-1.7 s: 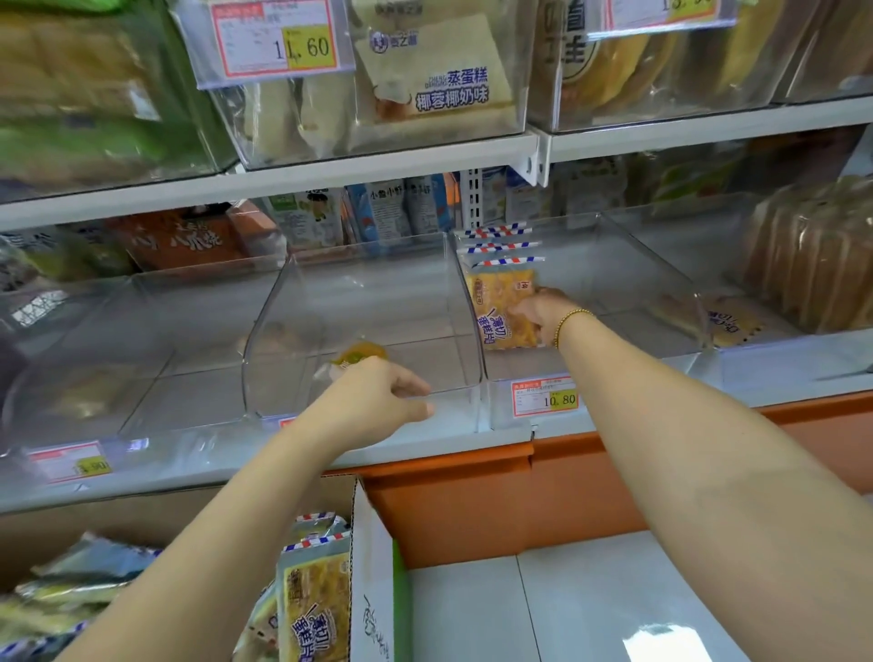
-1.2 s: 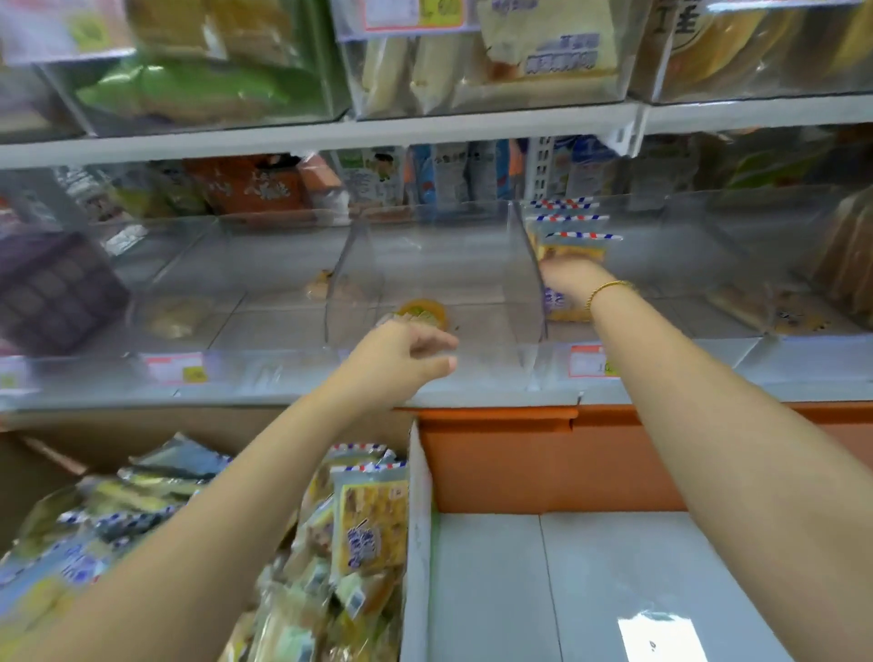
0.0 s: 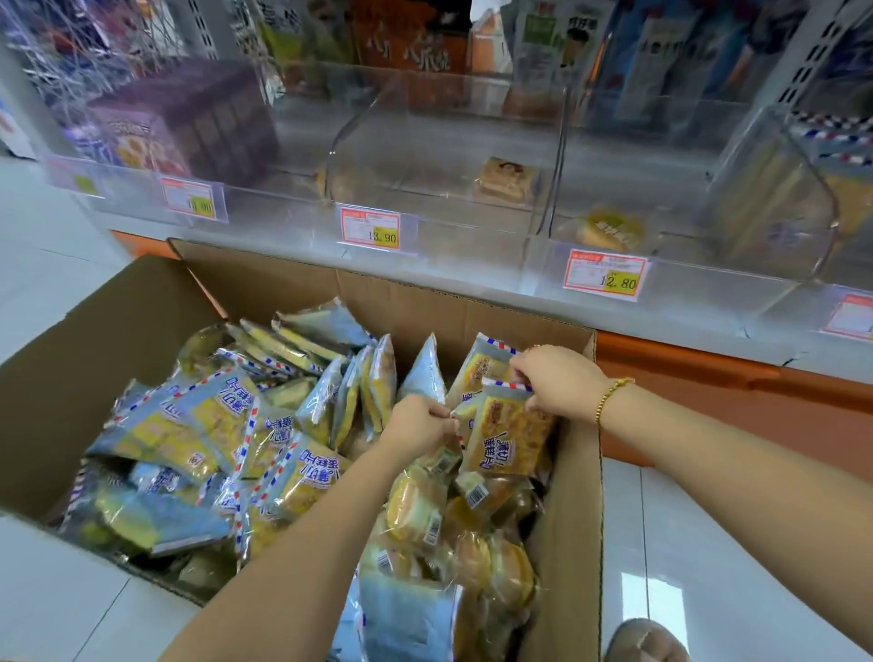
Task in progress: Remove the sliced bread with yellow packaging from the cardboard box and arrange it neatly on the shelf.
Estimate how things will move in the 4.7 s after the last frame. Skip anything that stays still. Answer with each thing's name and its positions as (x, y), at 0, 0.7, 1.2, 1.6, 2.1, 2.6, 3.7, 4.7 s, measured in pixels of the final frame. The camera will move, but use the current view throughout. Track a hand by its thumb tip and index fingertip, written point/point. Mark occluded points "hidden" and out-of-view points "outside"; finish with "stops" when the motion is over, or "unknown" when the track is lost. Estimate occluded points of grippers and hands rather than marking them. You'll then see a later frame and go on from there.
yellow sliced cake packet: (505, 433) (655, 379) (687, 429) (670, 467) (662, 488) (689, 459) outside (823, 238)
yellow sliced cake packet: (467, 416) (505, 426) (500, 359) (531, 387) (561, 418) (605, 419) outside (847, 181)
left hand: (457, 420)/(456, 425) (480, 411)/(478, 417) (478, 380)/(465, 388) (547, 450)/(538, 428) (562, 453)/(582, 440) (614, 387)/(628, 421) (786, 300)/(773, 265) (771, 332)/(788, 252)
right hand: (524, 398)/(521, 387) (676, 331)/(706, 306) (742, 372)/(721, 356) (696, 364)/(693, 354) (685, 367)/(678, 354) (704, 328)/(700, 320) outside (836, 236)/(819, 236)

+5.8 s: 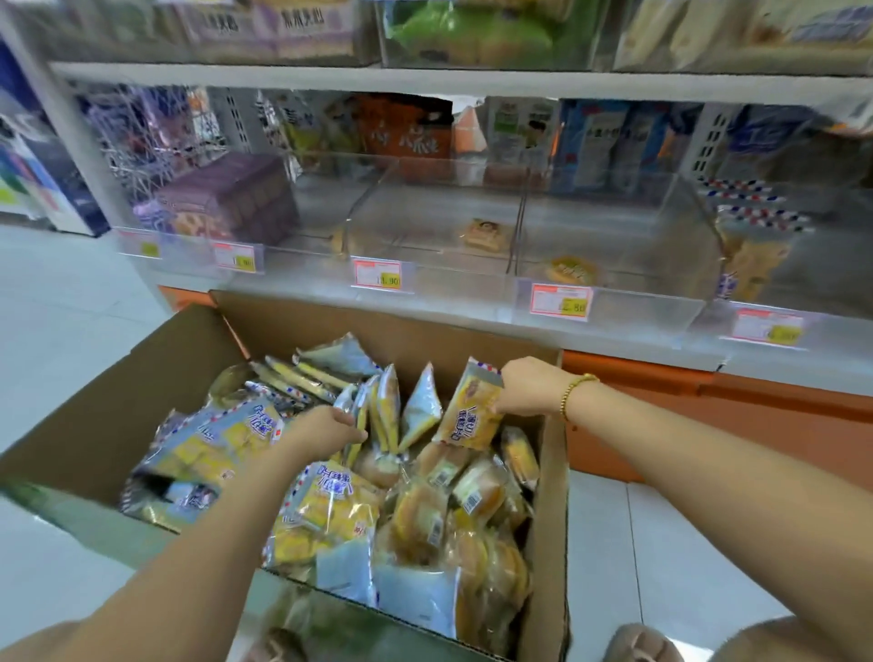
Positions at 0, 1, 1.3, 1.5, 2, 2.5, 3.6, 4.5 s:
yellow sliced cake packet: (473, 407) (500, 381) (559, 370) (572, 378) (573, 359) (635, 317) (863, 206) (758, 281)
yellow sliced cake packet: (421, 407) (418, 402) (411, 407) (422, 378) (477, 356) (599, 388) outside (765, 246)
left hand: (365, 435)/(357, 430) (429, 388)/(413, 395) (392, 384)/(389, 391) (388, 379)/(382, 379) (481, 387)/(477, 385) (547, 341)/(540, 330) (708, 338)/(682, 286) (680, 328)/(680, 277)
right hand: (495, 402)/(508, 400) (487, 358)/(493, 350) (557, 350)/(561, 332) (581, 357)/(584, 344) (602, 358)/(606, 352) (676, 293)/(665, 287) outside (785, 264)/(790, 277)

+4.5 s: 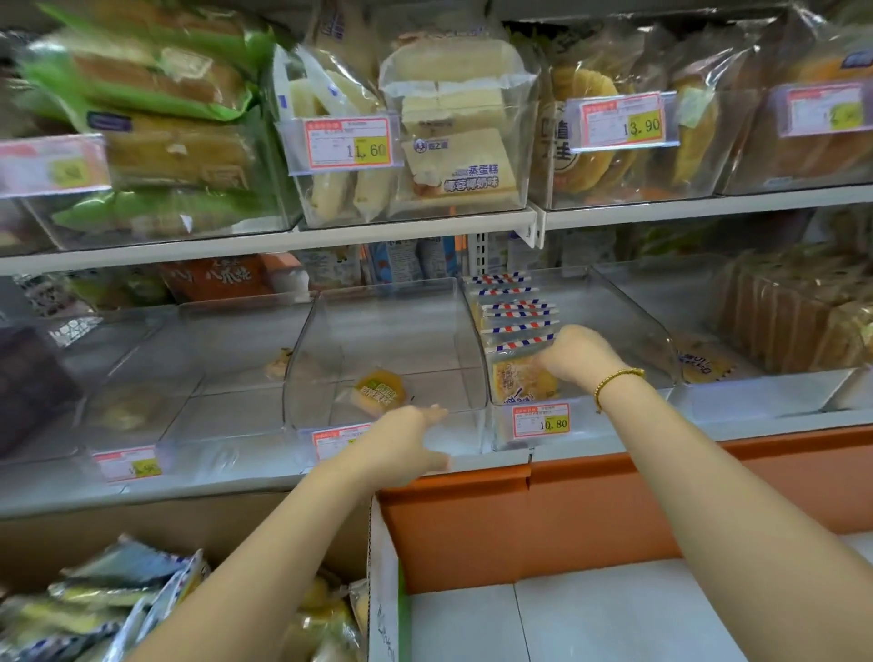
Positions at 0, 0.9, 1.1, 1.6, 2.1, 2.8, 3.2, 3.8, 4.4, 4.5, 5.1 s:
yellow sliced cake packet: (136, 647) (136, 647) (154, 635) (174, 629) (169, 628) (149, 601) outside (162, 648) (288, 463) (301, 465) (446, 475)
yellow sliced cake packet: hidden hidden hidden hidden hidden (281, 632) (281, 581) (306, 537) (339, 445) (353, 445) (457, 505)
left hand: (454, 454)/(450, 394) (137, 628)/(112, 654) (183, 612)/(156, 641) (168, 604)/(155, 617) (146, 626)/(145, 632) (114, 534)/(90, 530) (58, 577)/(89, 547) (182, 512)/(185, 512) (265, 379)/(260, 384) (274, 385)/(269, 389) (384, 503)/(395, 502)
right hand: (538, 357)/(548, 366) (351, 557)/(362, 560) (347, 564)/(361, 566) (341, 557)/(343, 554) (335, 564)/(341, 564) (231, 580)/(252, 489) (256, 568)/(269, 561) (285, 533)/(294, 525) (327, 528)/(351, 469) (349, 512)/(359, 471) (501, 465)/(478, 462)

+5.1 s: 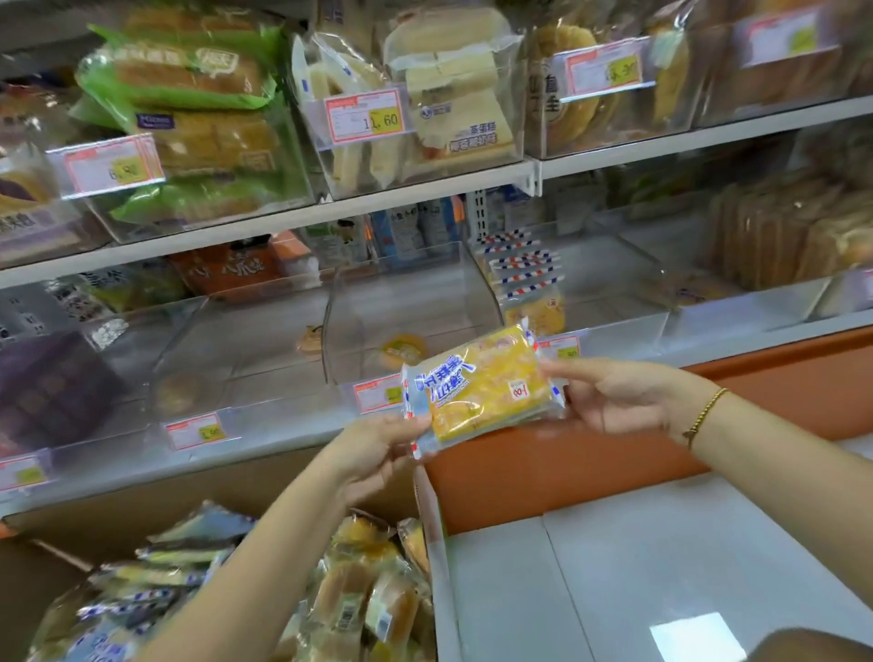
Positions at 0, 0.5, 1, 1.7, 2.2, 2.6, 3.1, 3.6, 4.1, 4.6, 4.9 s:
yellow sliced cake packet: (483, 386) (578, 248) (566, 308) (573, 319) (573, 324) (553, 329) (555, 329) (546, 330) (570, 320) stops
yellow sliced cake packet: (491, 423) (552, 207) (531, 298) (536, 309) (533, 316) (536, 296) (543, 295) stops
left hand: (430, 425)/(440, 423) (520, 331)/(485, 311) (483, 339)/(487, 325) (516, 295)/(510, 279) (513, 297)/(508, 295) (525, 277)/(518, 281) (510, 334)/(499, 323) (502, 338)/(494, 316) (342, 424)/(329, 438) (182, 635)/(164, 626) (215, 615)/(190, 609)
right hand: (528, 371)/(505, 383) (617, 244)/(607, 206) (565, 281)/(538, 269) (570, 299)/(543, 286) (567, 299)/(542, 297) (549, 303)/(576, 244) (566, 319)/(577, 333) (567, 331)/(565, 326) (431, 366)/(437, 355) (303, 534)/(301, 507) (215, 536)/(243, 514)

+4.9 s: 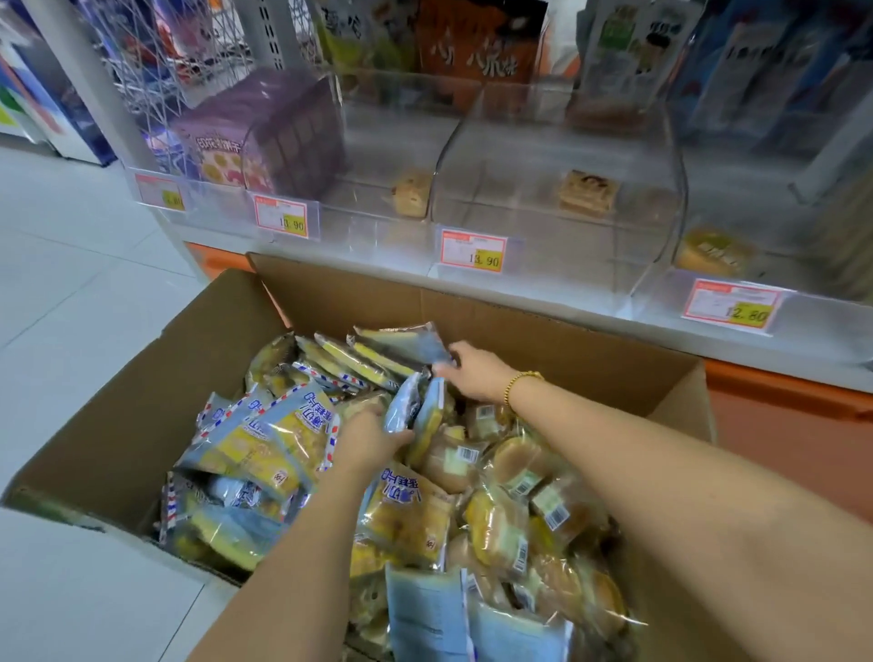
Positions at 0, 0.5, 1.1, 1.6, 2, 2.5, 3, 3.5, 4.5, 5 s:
yellow sliced cake packet: (402, 404) (396, 397) (477, 378) (511, 396) (469, 422) (441, 418) (543, 435) (698, 399) outside outside
yellow sliced cake packet: (430, 420) (464, 402) (547, 512) (547, 512) (543, 493) (525, 497) (656, 394) (782, 358) outside outside
left hand: (412, 432)/(383, 412) (369, 395)/(362, 403) (426, 408)/(434, 382) (444, 399)/(456, 388) (442, 415)/(448, 409) (423, 402)/(423, 396) (538, 395)/(545, 397) (682, 345)/(705, 354) outside outside
right hand: (435, 366)/(453, 353) (500, 391)/(497, 398) (527, 392)/(511, 419) (557, 390)/(555, 381) (537, 443)/(550, 447) (521, 486)/(535, 480) (658, 379)/(641, 374) (804, 339)/(752, 339) outside outside

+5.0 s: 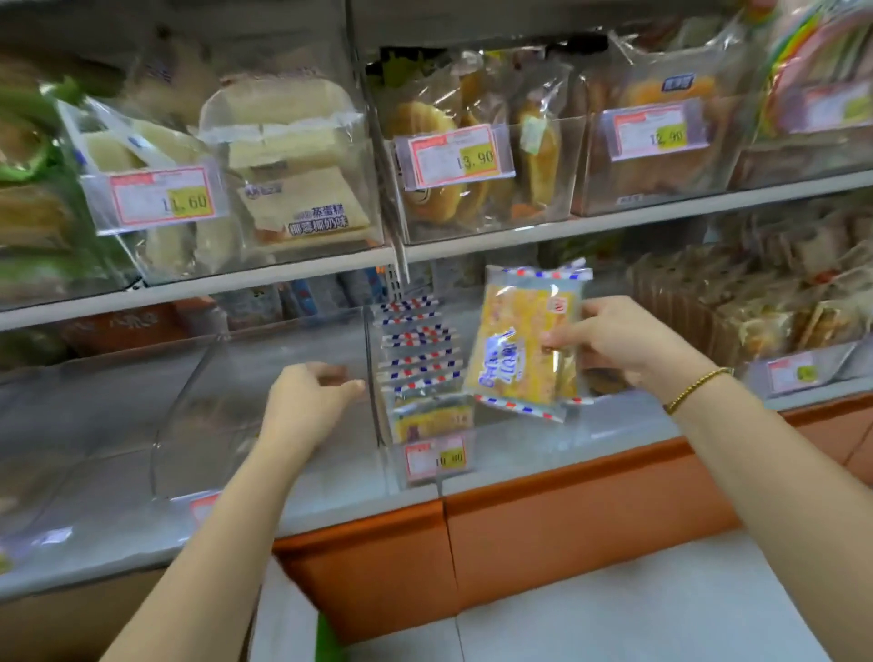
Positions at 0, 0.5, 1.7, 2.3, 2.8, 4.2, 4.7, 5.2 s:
yellow sliced cake packet: (562, 382) (505, 318) (465, 301) (414, 333) hidden hidden hidden hidden
yellow sliced cake packet: (525, 341) (483, 313) (469, 326) (419, 356) hidden hidden hidden hidden
left hand: (365, 378)/(343, 367) (379, 384)/(373, 387) (380, 390)/(374, 389) outside outside outside outside outside
right hand: (541, 346)/(540, 332) (494, 300)/(500, 292) (464, 319)/(472, 327) (199, 616)/(180, 615) outside outside outside (135, 633)/(114, 647)

